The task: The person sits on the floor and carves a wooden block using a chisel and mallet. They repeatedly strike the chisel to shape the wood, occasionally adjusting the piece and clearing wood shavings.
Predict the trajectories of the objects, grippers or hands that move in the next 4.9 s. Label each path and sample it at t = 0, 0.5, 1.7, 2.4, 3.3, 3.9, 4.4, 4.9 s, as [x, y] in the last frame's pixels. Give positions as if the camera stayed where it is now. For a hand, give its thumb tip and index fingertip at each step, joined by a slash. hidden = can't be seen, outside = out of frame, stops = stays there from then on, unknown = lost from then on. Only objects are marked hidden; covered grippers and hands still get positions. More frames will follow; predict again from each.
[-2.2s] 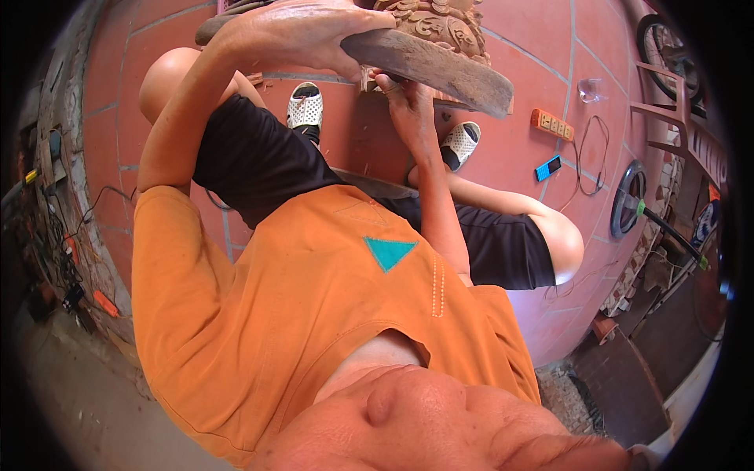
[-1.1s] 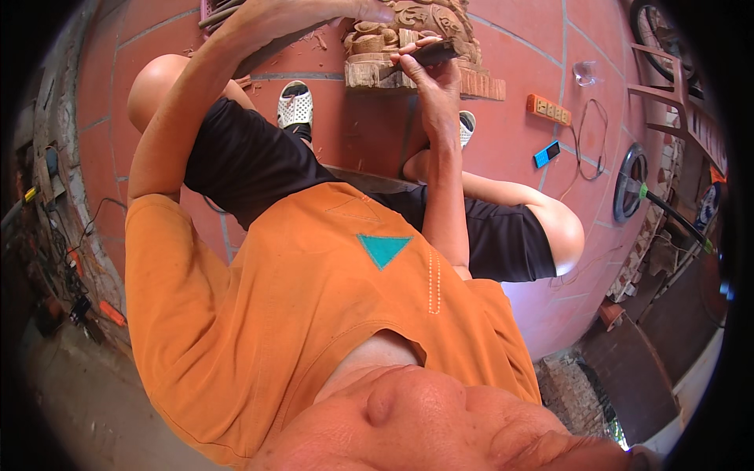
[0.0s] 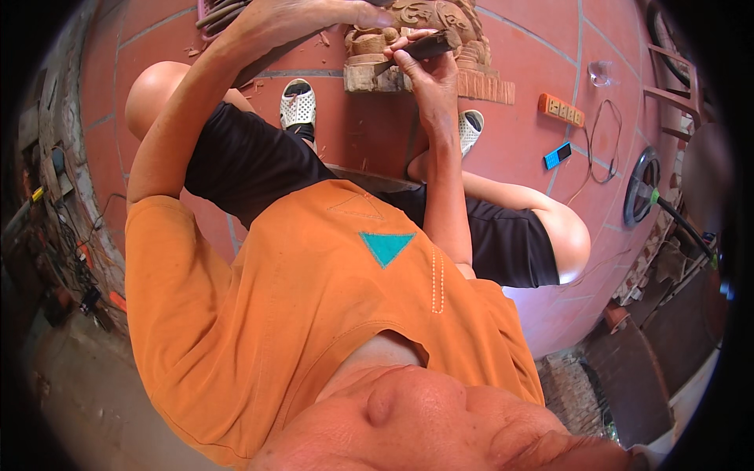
flat wooden mallet: [304, 39] [437, 12] [424, 20] hidden [432, 20] [447, 28] [445, 24] [422, 33]
left hand: [384, 21]/outside [411, 41]/outside [397, 38]/outside [435, 16]/outside [408, 37]/outside [420, 40]/outside [407, 28]/outside [406, 53]/[461, 6]
right hand: [393, 54]/[407, 37] [393, 53]/[407, 40] [392, 50]/[400, 38] [396, 47]/[404, 36] [400, 47]/[405, 39] [399, 48]/[407, 40] [413, 49]/[416, 44] [394, 53]/[402, 48]

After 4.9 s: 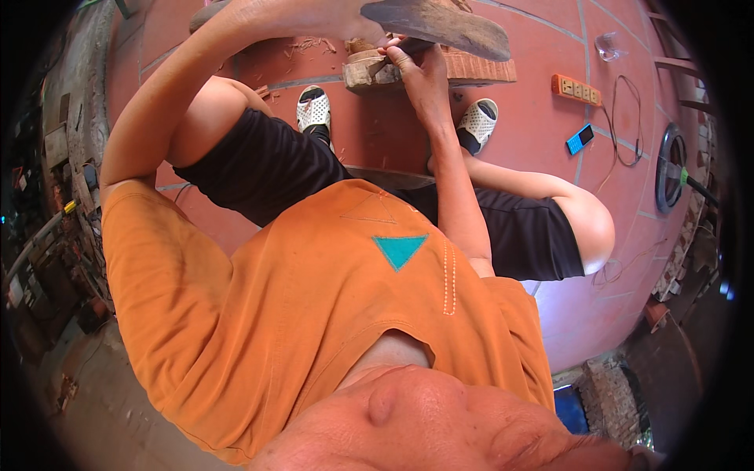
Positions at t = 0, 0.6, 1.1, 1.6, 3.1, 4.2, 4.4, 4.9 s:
flat wooden mallet: [395, 16] [387, 7] [428, 6] [423, 8] [454, 18] [431, 15] [423, 16] [399, 27]
left hand: [382, 36]/outside [378, 29]/outside [391, 13]/outside [393, 24]/outside [419, 30]/outside [413, 31]/outside [401, 39]/outside [379, 51]/[419, 2]
right hand: [389, 46]/[396, 41] [400, 44]/[403, 38] [408, 49]/[419, 38] [399, 51]/[410, 41] [394, 53]/[401, 44] [402, 49]/[413, 41] [400, 51]/[410, 41] [390, 57]/[398, 47]

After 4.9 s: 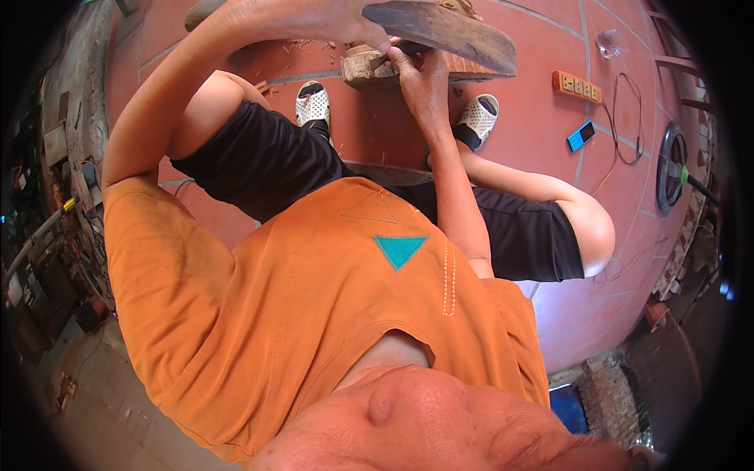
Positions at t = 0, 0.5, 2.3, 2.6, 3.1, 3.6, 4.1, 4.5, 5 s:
flat wooden mallet: [398, 19] [398, 14] [408, 5] [413, 6] [421, 7] [420, 10] [414, 13] [427, 20] [414, 22]
dark-handled chisel: [405, 49] [404, 48] [416, 51] [422, 47] [417, 51] stops
left hand: [377, 42]/outside [385, 37]/outside [377, 21]/outside [385, 2]/outside [393, 32]/outside [397, 36]/outside [394, 38]/outside [415, 52]/outside [395, 53]/outside
right hand: [389, 51]/[397, 40] [387, 50]/[397, 40] [404, 48]/[413, 38] [410, 47]/[421, 37] [403, 53]/[415, 39] [403, 52]/[416, 40] [402, 53]/[412, 39] [397, 54]/[404, 43] [389, 57]/[399, 43]

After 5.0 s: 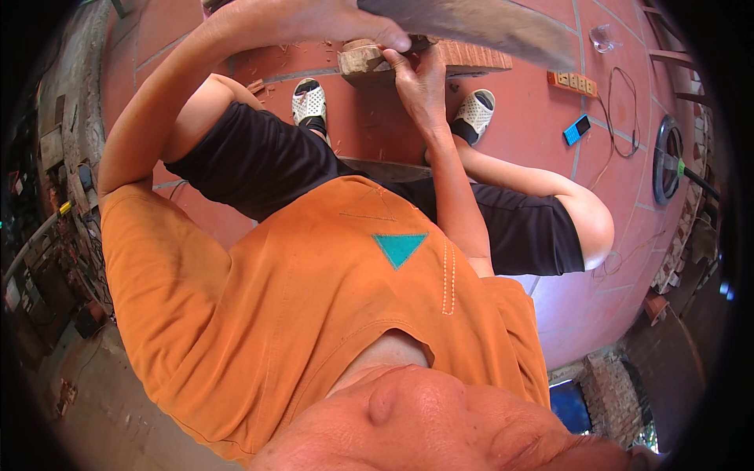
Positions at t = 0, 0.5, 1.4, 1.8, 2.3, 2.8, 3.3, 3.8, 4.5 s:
flat wooden mallet: [412, 13] [396, 12] [432, 7] [411, 13] [413, 1] [391, 15] [392, 4] outside [389, 13]
left hand: [394, 43]/outside [384, 33]/outside [397, 25]/outside [390, 37]/outside [374, 12]/outside [381, 35]/outside [368, 20]/outside [395, 8]/outside [380, 32]/outside
right hand: [385, 52]/[395, 38] [386, 50]/[395, 39] [395, 48]/[404, 34] [396, 48]/[405, 33] [400, 46]/[410, 36] [391, 48]/[400, 40] [403, 45]/[413, 35] [402, 44]/[416, 32] [389, 43]/[397, 33]

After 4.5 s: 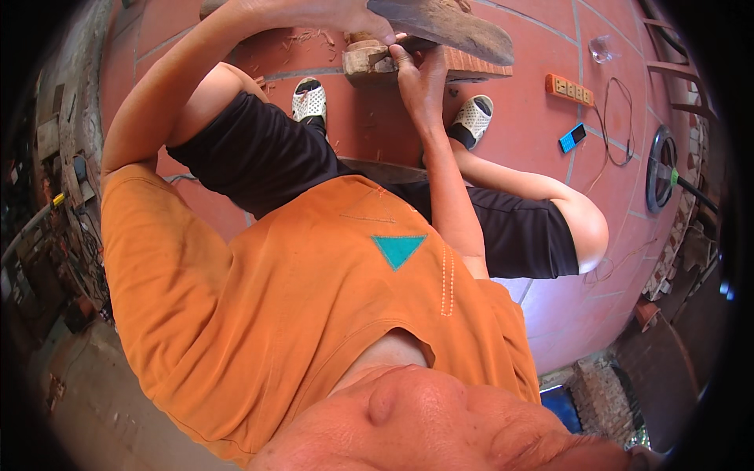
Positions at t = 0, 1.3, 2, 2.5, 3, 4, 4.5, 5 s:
flat wooden mallet: [401, 15] [413, 14] outside [413, 1] outside [421, 2] [423, 2] [407, 3]
left hand: [391, 33]/outside [392, 35]/[403, 0] [392, 22]/outside [395, 22]/outside [407, 17]/outside [407, 22]/outside [407, 20]/outside [394, 23]/outside
right hand: [394, 46]/[402, 36] [397, 38]/[400, 36] [407, 37]/[414, 33] [405, 35]/[412, 33] [407, 33]/[407, 33] [403, 33]/[406, 32] [400, 34]/[406, 33] [396, 33]/[404, 30]

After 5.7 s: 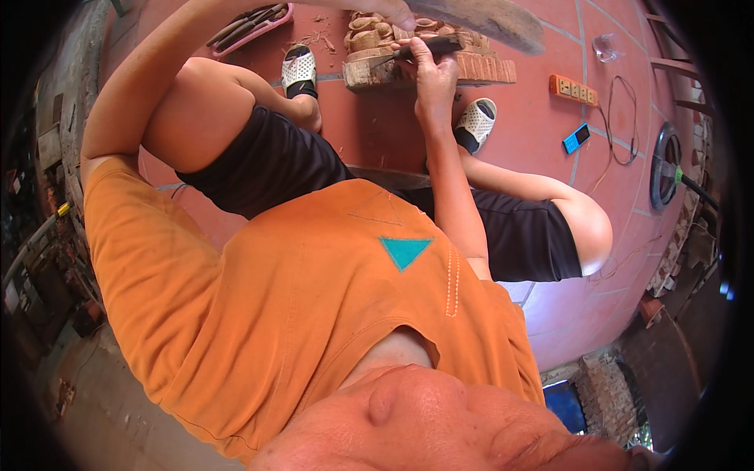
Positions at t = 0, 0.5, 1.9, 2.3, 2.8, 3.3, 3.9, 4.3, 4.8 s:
left hand: [407, 21]/outside [409, 24]/outside [404, 27]/outside [395, 27]/outside [416, 25]/outside [407, 25]/outside [390, 16]/outside [397, 24]/outside [405, 39]/outside
right hand: [413, 39]/[413, 36] [407, 39]/[410, 35] [389, 38]/[400, 36] [391, 37]/[401, 36] [390, 37]/[400, 33] [392, 38]/[401, 33] [412, 36]/[413, 29] [398, 45]/[407, 36] [392, 46]/[401, 41]

